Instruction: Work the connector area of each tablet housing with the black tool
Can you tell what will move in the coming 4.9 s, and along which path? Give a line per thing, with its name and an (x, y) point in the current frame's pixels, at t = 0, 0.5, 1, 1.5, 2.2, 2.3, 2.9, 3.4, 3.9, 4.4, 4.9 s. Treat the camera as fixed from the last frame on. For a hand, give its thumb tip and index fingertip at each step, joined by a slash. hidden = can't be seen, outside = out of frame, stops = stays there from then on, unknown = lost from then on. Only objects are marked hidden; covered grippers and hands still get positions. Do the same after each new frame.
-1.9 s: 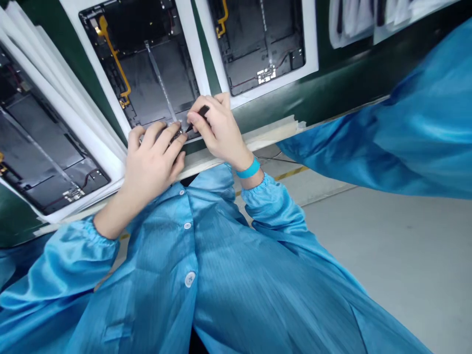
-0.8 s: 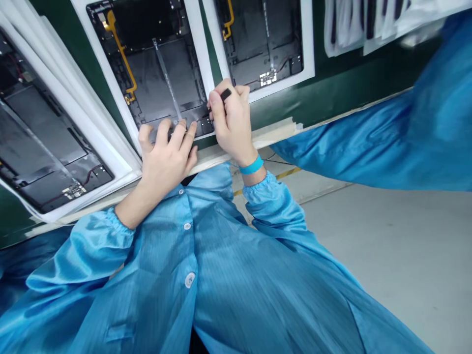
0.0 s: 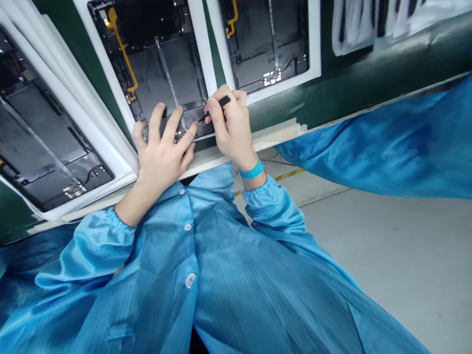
black pointed tool: (215, 108) (224, 104) (217, 102) (218, 105) (219, 106) (217, 108) (223, 103) (236, 109) (235, 162) (230, 130) (213, 117)
tablet housing on white sheet: (153, 63) (153, 63) (153, 63) (153, 63) (153, 63) (153, 63) (153, 63) (153, 63) (159, 75) (161, 77) (160, 72)
left hand: (191, 152)/(200, 124) (189, 148)/(204, 125) (190, 149)/(204, 124) (190, 148)/(204, 126) (193, 147)/(207, 125) (192, 144)/(204, 122) (180, 155)/(185, 118) (154, 88)/(150, 76) outside outside unknown
right hand: (208, 99)/(201, 116) (220, 90)/(210, 110) (209, 94)/(204, 112) (212, 94)/(206, 116) (213, 97)/(203, 116) (209, 101)/(200, 117) (221, 91)/(212, 111) (236, 98)/(219, 114) (244, 146)/(227, 162) (228, 119)/(218, 132) (208, 105)/(208, 119)

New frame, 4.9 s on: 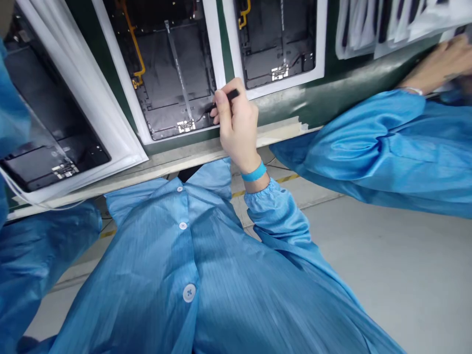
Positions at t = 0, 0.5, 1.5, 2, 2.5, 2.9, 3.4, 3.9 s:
black pointed tool: (221, 103) (219, 103) (224, 102) (225, 102) (222, 100) (225, 98) (232, 93) (242, 87)
right hand: (218, 88)/(215, 107) (211, 91)/(213, 111) (219, 94)/(210, 110) (222, 93)/(213, 109) (215, 91)/(212, 110) (218, 90)/(215, 108) (233, 79)/(223, 99) (242, 70)/(232, 97)

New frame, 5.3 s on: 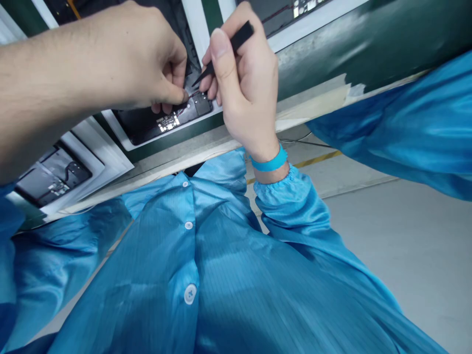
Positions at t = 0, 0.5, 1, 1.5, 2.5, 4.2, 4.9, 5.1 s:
black pointed tool: (223, 55) (224, 54) (215, 65) (208, 69) (208, 71) (246, 104) (198, 170) (244, 150)
tablet housing on white sheet: (140, 34) (140, 34) (140, 34) (140, 34) (140, 34) (140, 34) (117, 42) (6, 25)
left hand: (178, 92)/(166, 97) (177, 98)/(175, 100) (181, 120)/(186, 107) (191, 121)/(191, 111) (184, 140)/(193, 104) outside outside unknown
right hand: (208, 17)/(216, 69) (212, 19)/(216, 71) (208, 38)/(208, 79) (198, 46)/(202, 85) (200, 49)/(201, 89) (259, 76)/(227, 119) (198, 153)/(199, 173) (256, 127)/(240, 146)

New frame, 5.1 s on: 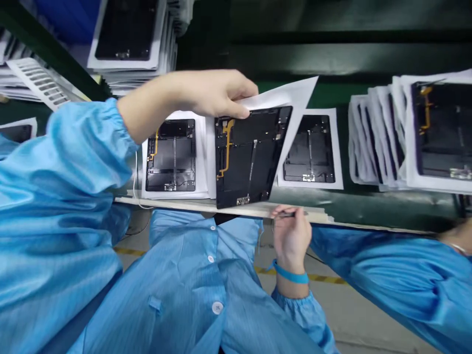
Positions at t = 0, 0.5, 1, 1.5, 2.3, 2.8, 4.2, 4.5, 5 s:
black pointed tool: (290, 214) (213, 192) (273, 200) (356, 187) (291, 204) (283, 185) (277, 187) (274, 187) (273, 188)
tablet housing on white sheet: (251, 155) (167, 153) (182, 158) stops
tablet housing on white sheet: (308, 148) (308, 148) (308, 148) (308, 148) (253, 159) (253, 154) stops
left hand: (244, 116)/(239, 119) (164, 116)/(162, 120) (244, 105)/(245, 106) (278, 107)/(277, 106) (249, 156)/(250, 145) (248, 195)/(255, 188) (242, 197)/(254, 192) (246, 194)/(255, 194) (247, 193)/(253, 192)
right hand: (301, 207)/(284, 214) (215, 176)/(213, 192) (285, 190)/(266, 201) (360, 177)/(332, 186) (296, 193)/(281, 207) (283, 180)/(271, 187) (277, 183)/(263, 187) stops

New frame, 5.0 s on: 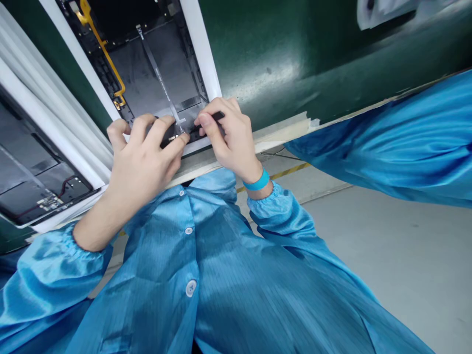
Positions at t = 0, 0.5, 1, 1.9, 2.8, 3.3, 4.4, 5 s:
black pointed tool: (209, 121) (207, 121) (207, 120) (207, 124) (206, 123) (207, 121) (210, 104) (224, 100)
right hand: (202, 115)/(196, 131) (198, 114)/(192, 129) (201, 114)/(191, 127) (198, 121)/(190, 129) (194, 124)/(189, 132) (200, 118)/(193, 131) (203, 89)/(200, 114) (217, 89)/(208, 110)

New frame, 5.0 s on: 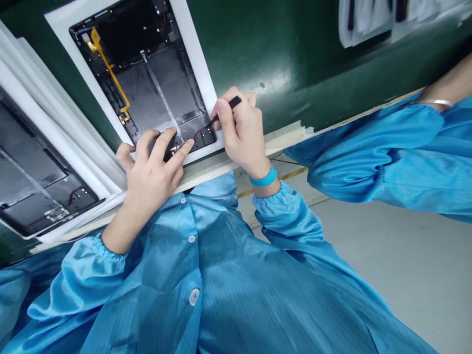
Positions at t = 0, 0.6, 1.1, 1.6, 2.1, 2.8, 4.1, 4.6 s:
black pointed tool: (222, 113) (226, 111) (246, 161) (209, 128) (207, 131) (222, 193) (70, 211) hidden
tablet housing on white sheet: (145, 79) (145, 79) (145, 79) (145, 79) (145, 79) (145, 94) outside outside
right hand: (215, 104)/(207, 122) (224, 97)/(212, 120) (264, 138)/(238, 162) (196, 129)/(198, 136) (197, 130)/(194, 139) (235, 171)/(215, 194) outside/(94, 193) unknown

